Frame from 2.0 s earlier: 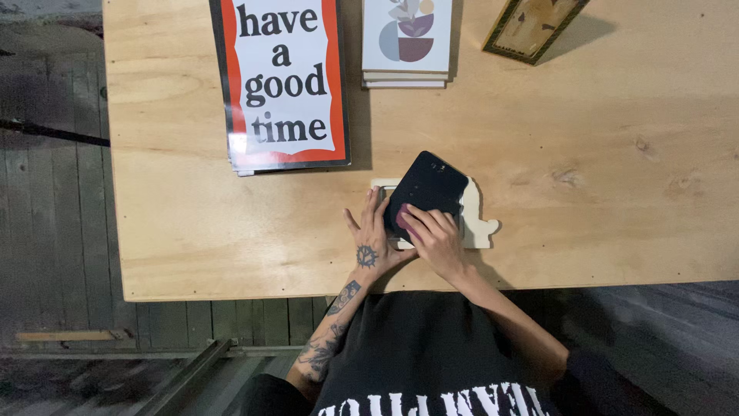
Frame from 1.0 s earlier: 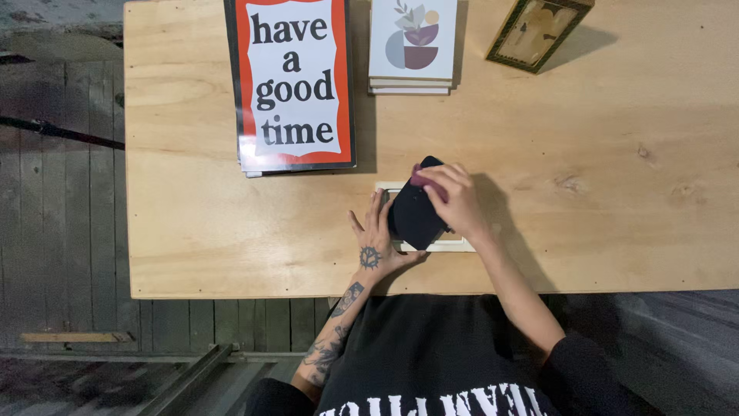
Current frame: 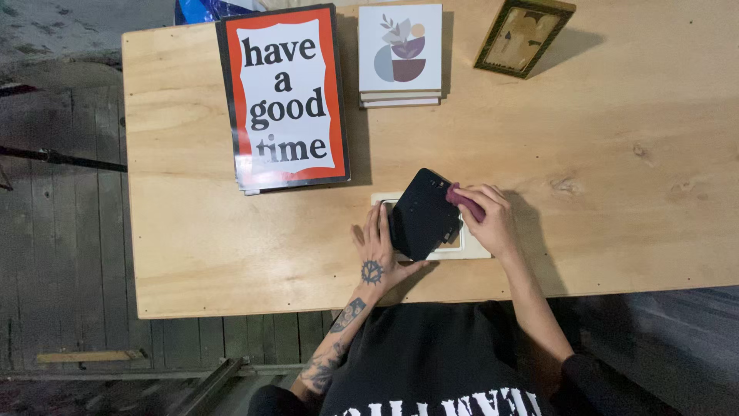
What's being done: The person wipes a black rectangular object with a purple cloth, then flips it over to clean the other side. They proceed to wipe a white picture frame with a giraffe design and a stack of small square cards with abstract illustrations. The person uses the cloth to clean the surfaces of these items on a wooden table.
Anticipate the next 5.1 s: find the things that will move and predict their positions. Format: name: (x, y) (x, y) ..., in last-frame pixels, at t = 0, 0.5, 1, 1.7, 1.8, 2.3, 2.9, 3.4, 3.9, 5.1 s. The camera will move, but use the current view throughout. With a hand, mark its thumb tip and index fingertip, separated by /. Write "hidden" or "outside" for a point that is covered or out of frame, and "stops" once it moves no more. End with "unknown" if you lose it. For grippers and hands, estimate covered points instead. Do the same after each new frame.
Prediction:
purple cloth: (465, 202) (418, 193) (436, 198) (424, 174) (426, 167) (436, 211) (418, 229) (425, 217) (421, 209) (428, 219)
left hand: (427, 266)/(381, 206) (436, 243)/(396, 190) (438, 244)/(401, 189) (437, 246)/(397, 191) (437, 244)/(396, 191) (413, 211)/(404, 188) (416, 224)/(418, 220) (415, 220)/(420, 206) (418, 235)/(407, 193) (415, 235)/(401, 190)
right hand: (460, 206)/(458, 189) (427, 203)/(420, 192) (445, 207)/(436, 194) (431, 183)/(421, 174) (433, 173)/(425, 164) (450, 194)/(434, 182) (422, 244)/(431, 205) (421, 237)/(423, 207) (423, 221)/(415, 204) (436, 236)/(424, 219)

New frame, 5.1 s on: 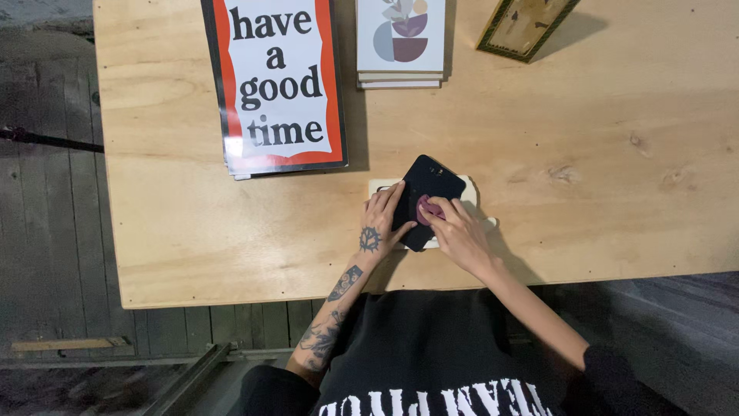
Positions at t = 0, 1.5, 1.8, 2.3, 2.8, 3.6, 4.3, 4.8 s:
purple cloth: (427, 210) (452, 197) (424, 180) (462, 191) (463, 179) (384, 202) (397, 195) (400, 230)
left hand: (414, 226)/(400, 181) (414, 229)/(411, 191) (413, 229)/(410, 192) (414, 231)/(410, 194) (413, 231)/(411, 194) (388, 195)/(386, 175) (392, 210)/(406, 187) (418, 256)/(424, 236)
right hand: (436, 228)/(423, 211) (456, 210)/(444, 196) (435, 193)/(418, 185) (467, 205)/(451, 194) (467, 192)/(453, 180) (421, 220)/(422, 173) (423, 222)/(425, 193) (424, 220)/(424, 192)

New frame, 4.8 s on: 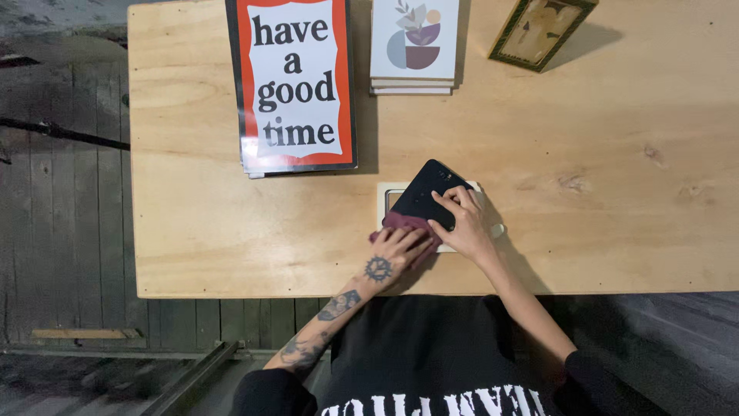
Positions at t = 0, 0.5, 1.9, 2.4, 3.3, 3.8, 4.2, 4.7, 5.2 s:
purple cloth: (408, 231) (384, 206) (447, 198) (457, 220) (474, 198) (471, 199) (479, 198) (466, 192) (440, 235)
left hand: (424, 258)/(431, 239) (403, 235)/(409, 209) (421, 237)/(410, 191) (425, 255)/(408, 193) (459, 234)/(444, 175) (449, 233)/(432, 178) (426, 223)/(427, 186) (433, 216)/(427, 183) (430, 220)/(422, 189)
right hand: (432, 223)/(433, 195) (433, 224)/(433, 195) (446, 204)/(445, 181) (454, 230)/(448, 215) (474, 202)/(471, 185) (470, 202)/(467, 189) (468, 202)/(482, 187) (465, 203)/(467, 187) (444, 237)/(439, 224)

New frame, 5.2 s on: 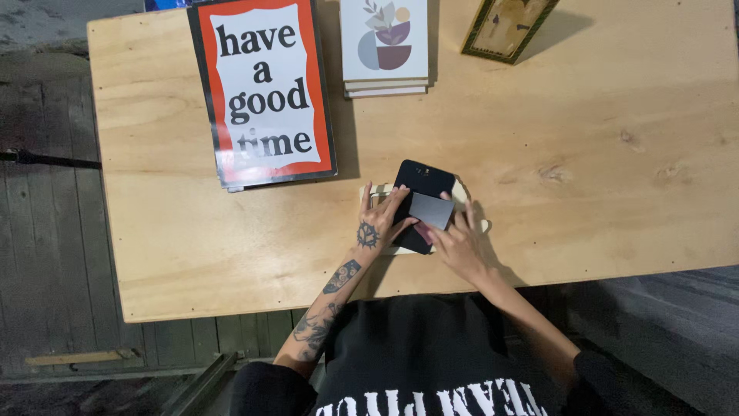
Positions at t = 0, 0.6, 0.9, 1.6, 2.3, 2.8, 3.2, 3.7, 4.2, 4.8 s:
purple cloth: (426, 232) (430, 185) (415, 225) (437, 178) (450, 214) (437, 195) (427, 171) (485, 180) (540, 175) (540, 175)
black picture frame backing board: (420, 207) (420, 207) (423, 206) (423, 206) (415, 207) (416, 209) (416, 207) (420, 210) (413, 209) (421, 225)
left hand: (415, 218)/(405, 188) (397, 227)/(396, 188) (398, 223)/(394, 185) (397, 224)/(401, 192) (386, 211)/(400, 197) (411, 236)/(416, 209) (411, 233)/(418, 206) (413, 235)/(420, 210) (391, 238)/(363, 194) (395, 275)/(375, 198)
right hand: (431, 234)/(424, 221) (426, 215)/(427, 185) (419, 241)/(416, 216) (435, 205)/(427, 174) (468, 218)/(458, 204) (447, 204)/(427, 195) (437, 173)/(417, 164) (497, 187)/(478, 177) (471, 200)/(455, 163) (464, 236)/(402, 208)

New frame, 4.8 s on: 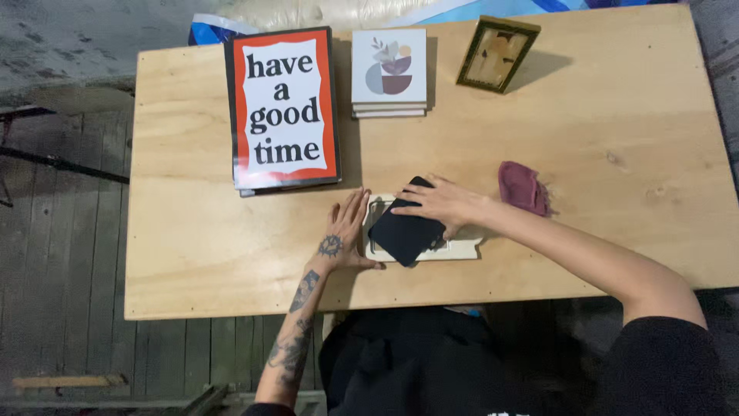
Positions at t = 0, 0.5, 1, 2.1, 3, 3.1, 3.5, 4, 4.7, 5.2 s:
right hand: (450, 235)/(391, 204) (438, 248)/(410, 193) (425, 253)/(405, 196) (423, 227)/(403, 202) (423, 226)/(402, 221) (422, 225)/(401, 221) (418, 223)/(397, 222) (420, 225)/(397, 222) (415, 226)/(395, 220) (415, 243)/(428, 197)

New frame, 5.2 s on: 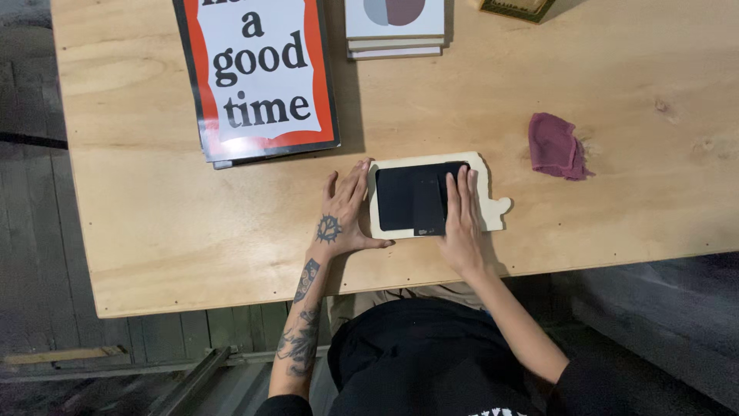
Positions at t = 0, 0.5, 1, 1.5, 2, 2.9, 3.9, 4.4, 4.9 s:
left hand: (391, 248)/(364, 163) (391, 249)/(367, 163) (392, 248)/(368, 164) (392, 245)/(371, 166) (453, 212)/(446, 185) (455, 206)/(466, 186) (455, 205)/(455, 189) (455, 210)/(462, 186) (458, 208)/(467, 187)
right hand: (432, 227)/(450, 175) (434, 233)/(445, 180) (423, 242)/(448, 193) (441, 245)/(453, 218) (484, 212)/(497, 188) (466, 217)/(492, 183) stops

